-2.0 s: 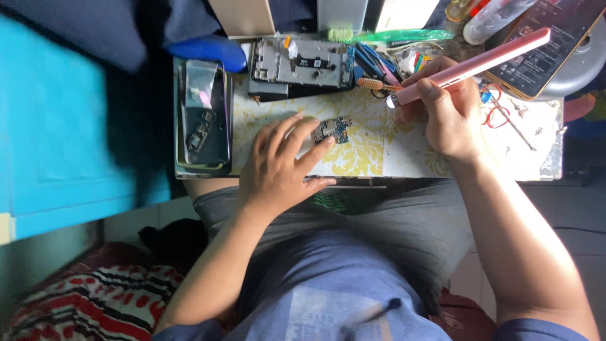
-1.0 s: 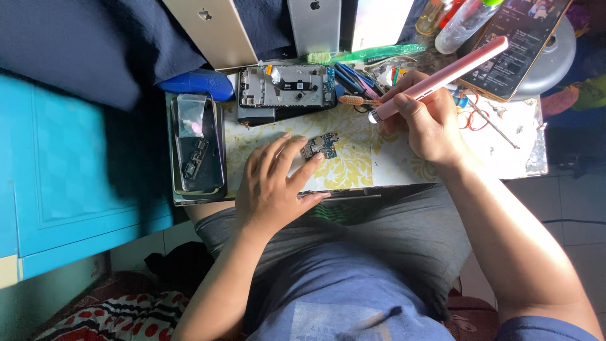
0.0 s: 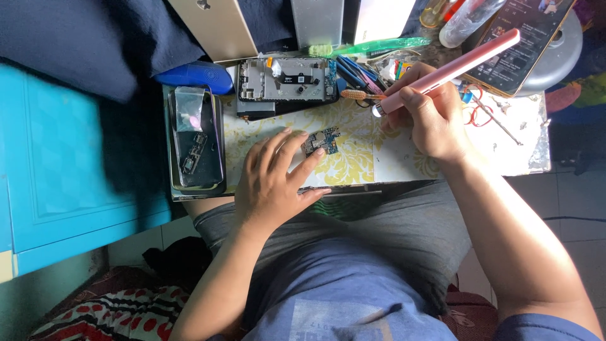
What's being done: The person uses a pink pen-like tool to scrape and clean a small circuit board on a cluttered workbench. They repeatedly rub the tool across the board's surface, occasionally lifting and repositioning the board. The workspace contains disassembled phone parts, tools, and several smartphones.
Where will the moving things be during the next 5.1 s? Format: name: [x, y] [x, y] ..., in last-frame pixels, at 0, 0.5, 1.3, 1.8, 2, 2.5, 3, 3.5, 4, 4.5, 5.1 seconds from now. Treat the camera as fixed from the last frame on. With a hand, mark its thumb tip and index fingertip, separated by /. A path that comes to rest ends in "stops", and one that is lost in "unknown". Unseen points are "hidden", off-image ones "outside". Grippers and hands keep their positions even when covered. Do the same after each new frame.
right hand: [398, 92]/[382, 93] [406, 89]/[391, 95] [401, 89]/[386, 95] [403, 87]/[388, 94] [405, 88]/[393, 93] [408, 89]/[396, 93] [407, 91]/[391, 92] [407, 92]/[392, 95] [406, 91]/[391, 95] [407, 92]/[390, 96] [397, 97]/[383, 100]

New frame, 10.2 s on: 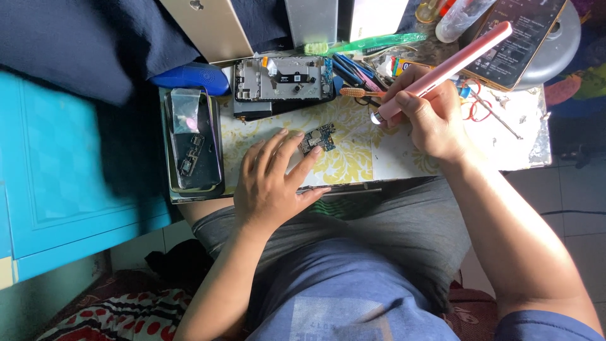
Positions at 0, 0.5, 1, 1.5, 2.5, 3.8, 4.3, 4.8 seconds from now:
left hand: [328, 184]/[322, 149] [326, 185]/[323, 149] [326, 185]/[323, 149] [326, 185]/[323, 149] [327, 184]/[323, 149] [326, 182]/[308, 161] stops

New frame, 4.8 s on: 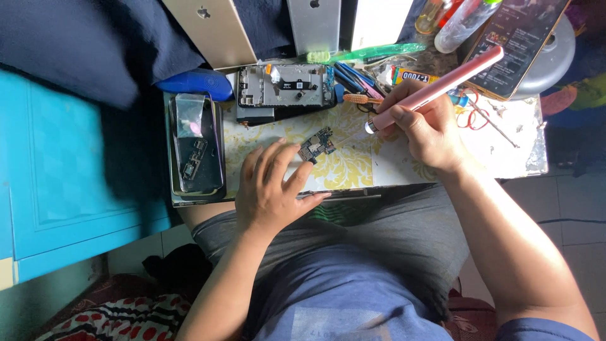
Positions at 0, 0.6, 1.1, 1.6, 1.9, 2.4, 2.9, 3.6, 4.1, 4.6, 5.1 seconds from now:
pink pen-like tool: [431, 93] [432, 132] [408, 197] [402, 193] [404, 194] stops
left hand: [326, 190]/[310, 167] [326, 195]/[317, 161] [331, 192]/[315, 160] [328, 188]/[319, 157] [325, 190]/[323, 154] [328, 191]/[326, 153] stops
right hand: [387, 109]/[373, 108] [388, 133]/[387, 133] [369, 180]/[379, 165] [361, 178]/[369, 164] [365, 177]/[372, 162] [369, 174]/[379, 161] [368, 176]/[378, 164] [370, 178]/[379, 163] stops

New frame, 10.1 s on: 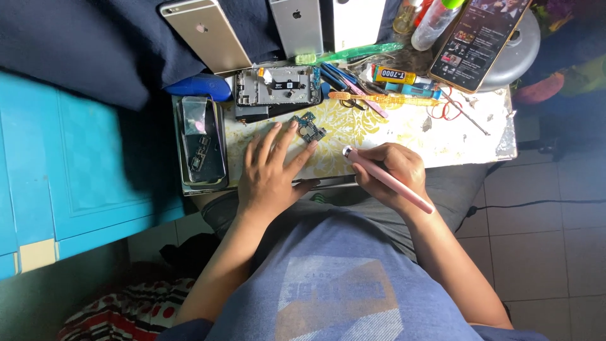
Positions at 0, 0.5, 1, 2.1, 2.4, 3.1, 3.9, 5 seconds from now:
pink pen-like tool: [386, 178] [390, 181] [389, 181] [346, 194] [347, 197] [356, 204] [359, 193] [382, 178]
right hand: [353, 163]/[363, 156] [356, 166]/[366, 157] [357, 164]/[368, 154] [320, 171]/[330, 167] [323, 173]/[332, 170] [328, 179]/[338, 178] [331, 168]/[342, 164] [350, 154]/[360, 145]

